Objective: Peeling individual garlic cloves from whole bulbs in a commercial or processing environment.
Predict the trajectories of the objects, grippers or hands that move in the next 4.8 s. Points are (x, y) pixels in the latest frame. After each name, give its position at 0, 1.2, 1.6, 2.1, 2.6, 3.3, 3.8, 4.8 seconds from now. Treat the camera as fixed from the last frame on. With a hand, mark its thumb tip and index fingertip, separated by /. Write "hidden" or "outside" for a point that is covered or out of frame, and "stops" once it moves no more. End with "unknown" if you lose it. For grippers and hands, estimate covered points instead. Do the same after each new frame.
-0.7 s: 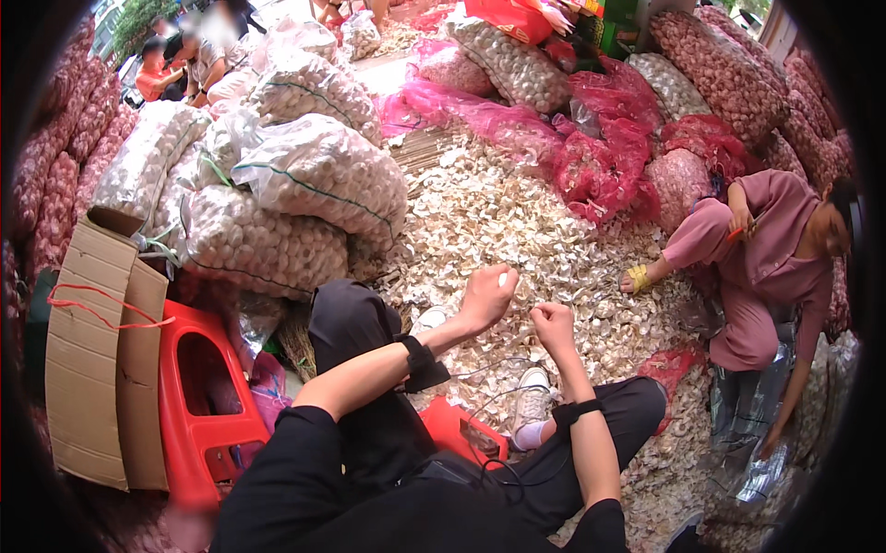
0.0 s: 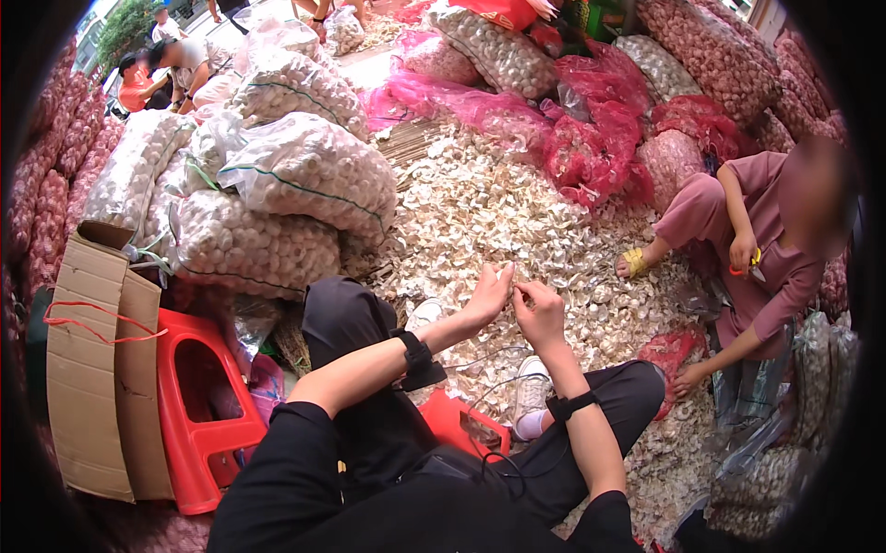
left hand: (510, 265)/(501, 276) (489, 236)/(514, 255) (493, 240)/(515, 266) (500, 243)/(521, 267) (494, 242)/(514, 263) (501, 245)/(521, 258) (514, 261)/(522, 254) (518, 261)/(525, 263)
right hand: (519, 291)/(519, 286) (512, 281)/(521, 261) (516, 277)/(524, 266) (532, 271)/(532, 272) (521, 272)/(522, 264) (539, 271)/(534, 264) (527, 271)/(527, 269) (528, 270)/(529, 269)

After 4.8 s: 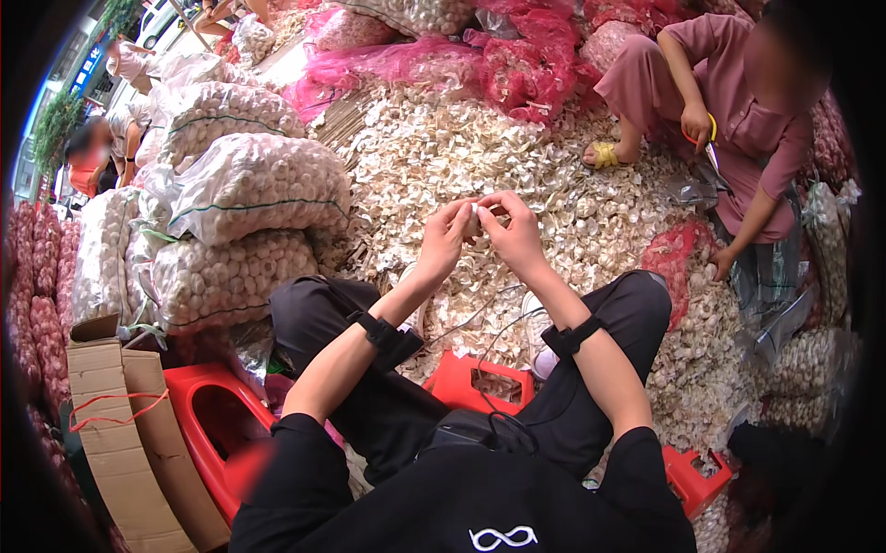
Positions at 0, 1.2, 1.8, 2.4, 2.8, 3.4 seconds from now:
white garlic bulb: (471, 218) (460, 212) (451, 207) (467, 205) (454, 207) (443, 204)
left hand: (468, 204)/(479, 202) (446, 197)/(465, 205) (457, 209)/(450, 198) (478, 212)/(466, 194) (463, 216)/(455, 194) (445, 218)/(436, 186)
right hand: (482, 210)/(484, 208) (477, 217)/(476, 206) (471, 218)/(475, 218) (484, 214)/(492, 216) (473, 216)/(474, 226) (461, 216)/(458, 218)

